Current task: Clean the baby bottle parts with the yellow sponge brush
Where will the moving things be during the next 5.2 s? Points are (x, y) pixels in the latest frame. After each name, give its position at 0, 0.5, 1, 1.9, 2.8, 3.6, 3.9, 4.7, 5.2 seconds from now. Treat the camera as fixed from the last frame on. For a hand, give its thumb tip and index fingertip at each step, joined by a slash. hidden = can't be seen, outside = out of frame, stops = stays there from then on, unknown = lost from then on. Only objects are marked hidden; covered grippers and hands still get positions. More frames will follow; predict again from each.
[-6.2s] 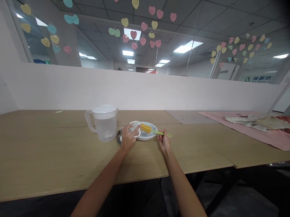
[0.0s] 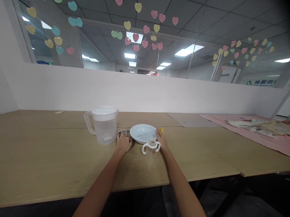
thin wire cleaning brush: (147, 133) (154, 134) (152, 133) (151, 131) hidden (149, 132) stops
left hand: (131, 140)/(131, 141) (129, 140)/(132, 140) (128, 136)/(129, 136) (135, 133)/(138, 131) (139, 133)/(141, 133) (139, 134)/(141, 133) (139, 133)/(141, 133) (140, 134)/(141, 133) (141, 135)/(143, 134)
right hand: (157, 131)/(155, 130) (166, 131)/(166, 131) (168, 134)/(172, 133) (166, 130)/(167, 131) unknown

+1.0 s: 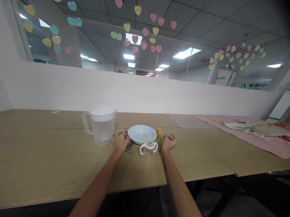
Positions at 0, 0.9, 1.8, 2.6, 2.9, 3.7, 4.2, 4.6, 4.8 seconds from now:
clear silicone bottle nipple: hidden (137, 133) (138, 134) (139, 134) (139, 134) (140, 135) (141, 135) (142, 136) (144, 136)
left hand: (126, 137)/(127, 137) (133, 133)/(136, 132) (137, 134)/(139, 134) (137, 134)/(139, 134) (137, 134)/(139, 134) (138, 135)/(139, 134) (139, 135)/(141, 135) stops

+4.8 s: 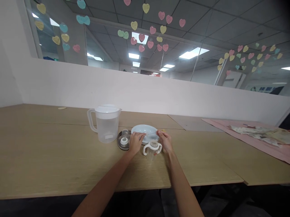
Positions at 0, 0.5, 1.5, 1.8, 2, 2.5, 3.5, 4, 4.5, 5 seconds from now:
clear silicone bottle nipple: (147, 136) (149, 136) (149, 136) (149, 136) (149, 136) (151, 136) (151, 135) (143, 131) (143, 131) (146, 135)
left hand: (144, 135)/(147, 135) (147, 135)/(150, 136) (147, 135)/(151, 136) (148, 136)/(151, 136) (148, 135)/(151, 135) (149, 136)/(151, 135) (149, 140)/(152, 136) (141, 131)/(143, 131) (142, 131)/(143, 132) (147, 132)/(145, 133)
right hand: (158, 132)/(158, 132) (154, 134)/(154, 134) (157, 134)/(152, 134) (153, 135)/(154, 136) (153, 136)/(153, 136) (156, 132)/(155, 134) (179, 134)/(177, 137) (179, 134)/(176, 137) (168, 132)/(165, 134) (167, 132)/(164, 134)

